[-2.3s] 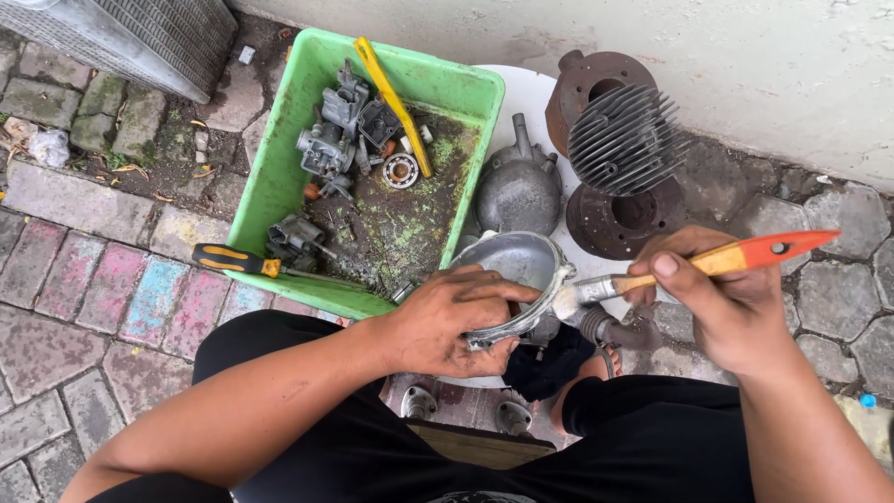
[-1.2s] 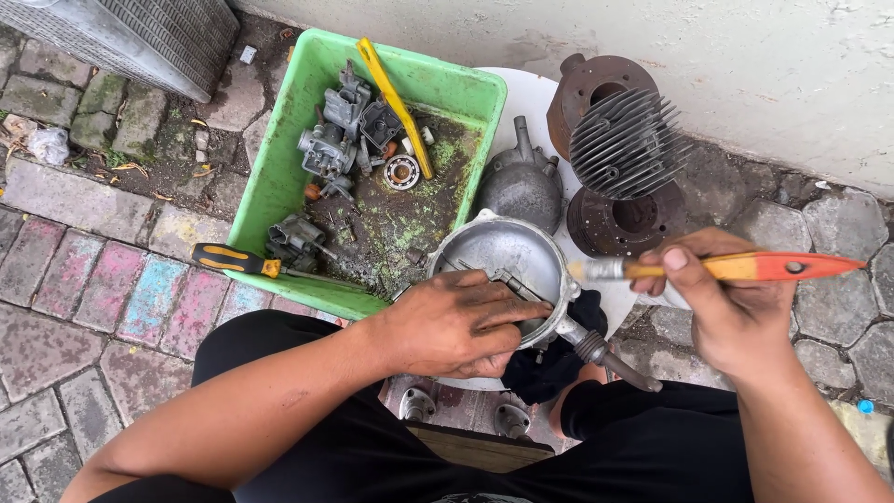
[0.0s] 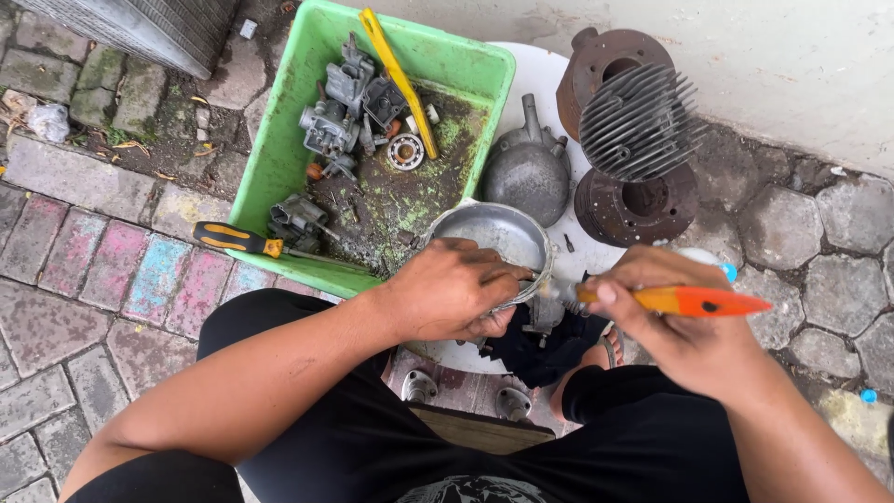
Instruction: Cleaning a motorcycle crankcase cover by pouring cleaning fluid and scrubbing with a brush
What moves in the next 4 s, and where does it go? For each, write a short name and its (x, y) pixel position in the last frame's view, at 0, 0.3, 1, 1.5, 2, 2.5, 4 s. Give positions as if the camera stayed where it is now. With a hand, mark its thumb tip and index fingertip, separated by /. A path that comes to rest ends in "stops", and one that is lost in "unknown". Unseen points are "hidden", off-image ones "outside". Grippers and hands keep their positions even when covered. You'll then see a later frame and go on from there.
round silver crankcase cover: (487, 254) (486, 261) (507, 274) (518, 280) (534, 292) (574, 227) (575, 255)
orange-handled paintbrush: (657, 299) (645, 309) (688, 232) (632, 274) (615, 258) (681, 234) hidden
left hand: (498, 306)/(522, 276) (504, 312)/(518, 279) (514, 334)/(523, 320) (525, 327)/(505, 342) (535, 354)/(531, 362) (512, 229)/(479, 161) (534, 209)/(555, 215)
right hand: (600, 295)/(586, 305) (590, 305)/(575, 311) (648, 225)/(630, 234) (588, 267)/(579, 265) (574, 259)/(555, 231) (643, 213)/(635, 195) (611, 288)/(595, 281)

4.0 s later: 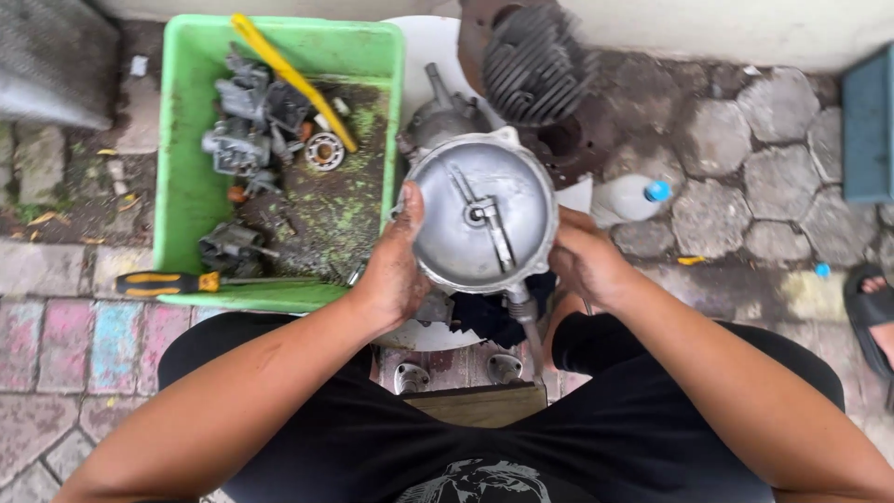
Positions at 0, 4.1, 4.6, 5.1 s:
round silver crankcase cover: (479, 212) (316, 231) (322, 227) (329, 227)
plastic bottle with blue cap: (627, 200) hidden hidden (676, 202)
left hand: (414, 177)/(459, 179) (256, 199)/(324, 237) (256, 188)/(324, 229) (261, 196)/(330, 213)

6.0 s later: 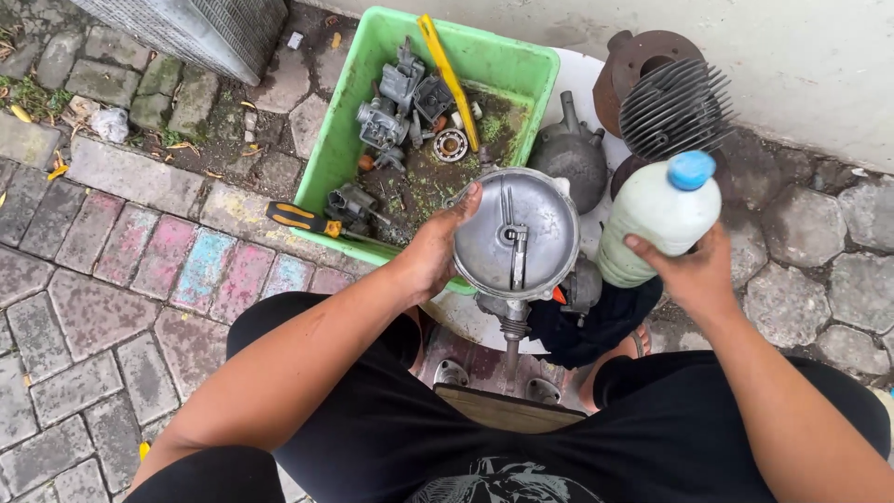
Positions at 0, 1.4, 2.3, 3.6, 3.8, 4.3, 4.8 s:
round silver crankcase cover: (514, 233) (577, 251) stops
plastic bottle with blue cap: (659, 218) (760, 190) (782, 230) (796, 202) (782, 208) stops
left hand: (472, 200)/(502, 223) (552, 198)/(588, 221) (556, 200)/(585, 215) (560, 201)/(590, 221) (559, 198)/(591, 217) (560, 201)/(590, 223) (559, 202)/(586, 210)
right hand: (635, 241)/(677, 192) (805, 135)/(768, 135) (807, 179)/(765, 194) (832, 151)/(797, 179) (808, 156)/(777, 179) (805, 151)/(781, 182) (815, 147)/(791, 187)

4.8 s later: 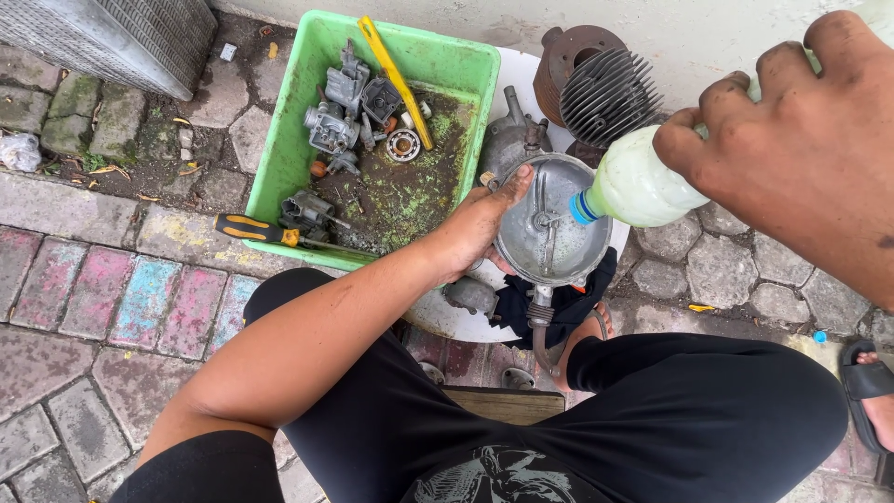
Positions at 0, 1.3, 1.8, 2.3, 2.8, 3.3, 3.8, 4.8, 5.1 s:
round silver crankcase cover: (549, 221) (553, 224) (549, 217) (562, 206) (536, 203) (528, 212) (570, 186) (528, 189) (529, 208)
orange-handled paintbrush: (578, 288) (578, 288) (578, 288) (578, 288) (586, 274) (594, 260) (603, 245) (667, 174) (619, 234)
plastic bottle with blue cap: (729, 136) (733, 145) (703, 177) (741, 182) (667, 211) (653, 223) stops
left hand: (525, 169)/(548, 181) (527, 171)/(555, 192) (523, 167)/(549, 189) (536, 161)/(554, 196) (504, 161)/(505, 202) (498, 168)/(509, 213) (535, 139)/(548, 180) (481, 156)/(521, 201) (489, 174)/(517, 210)
right hand: (744, 92)/(729, 129) (744, 96)/(731, 119) (740, 186)/(716, 142) (716, 201)/(755, 156) (629, 225)/(670, 216) (703, 275)/(717, 254) (580, 260)/(570, 221) (666, 158)/(668, 163) (599, 211)/(595, 220)

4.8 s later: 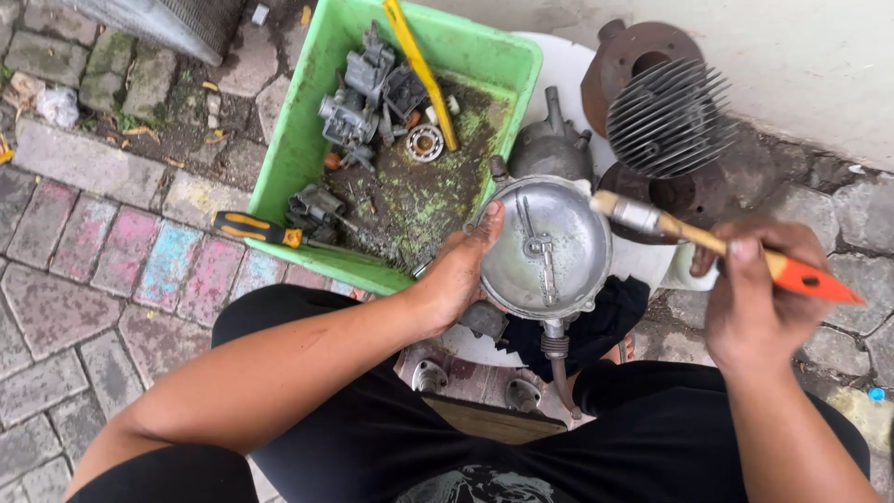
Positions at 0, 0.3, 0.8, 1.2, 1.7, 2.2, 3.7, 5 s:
round silver crankcase cover: (543, 247) (544, 264) (551, 270) (551, 276) (558, 291) (555, 292) (559, 290) (534, 317)
orange-handled paintbrush: (724, 247) (648, 314) (644, 318) (635, 331) (619, 321) (614, 324) (618, 331) (605, 312)
left hand: (490, 207)/(537, 253) (500, 222)/(531, 260) (510, 226)/(545, 247) (514, 229)/(551, 256) (530, 242)/(558, 268) (531, 242)/(553, 263) (526, 250)/(532, 252) (494, 273)/(526, 293)
right hand: (725, 244)/(726, 247) (624, 304)/(617, 310) (625, 313)/(621, 324) (617, 322)/(611, 328) (596, 319)/(592, 313) (594, 332)/(592, 329) (593, 331)/(581, 313) (584, 333)/(585, 326)

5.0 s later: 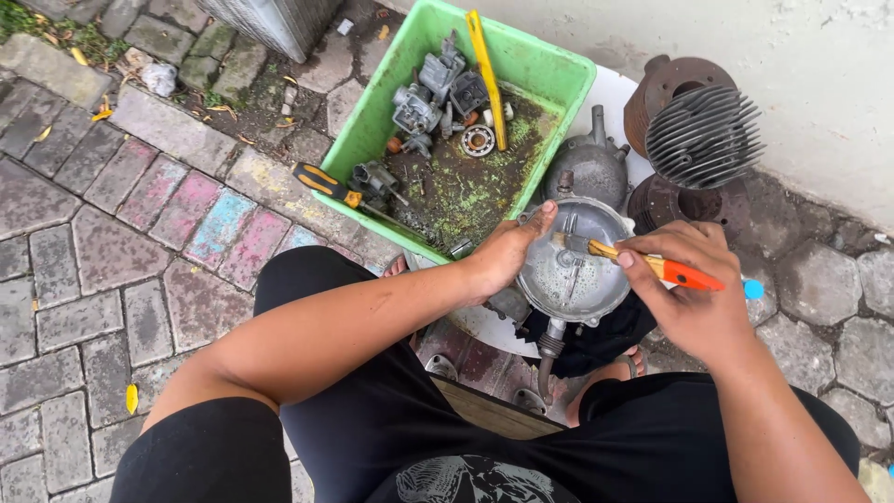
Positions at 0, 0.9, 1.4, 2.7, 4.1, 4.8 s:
round silver crankcase cover: (574, 258) (554, 226) (556, 223) (556, 222) (560, 238) (558, 235)
orange-handled paintbrush: (637, 261) (653, 241) (646, 248) (631, 255) (614, 244) (611, 238)
left hand: (548, 206)/(566, 246) (524, 175)/(548, 218) (528, 168)/(522, 203) (528, 165)/(502, 196) (534, 186)/(522, 235) (536, 178)/(538, 207)
right hand: (622, 257)/(622, 256) (639, 235)/(633, 251) (626, 235)/(623, 244) (610, 251)/(600, 253) (593, 244)/(578, 239) (587, 243)/(583, 228)

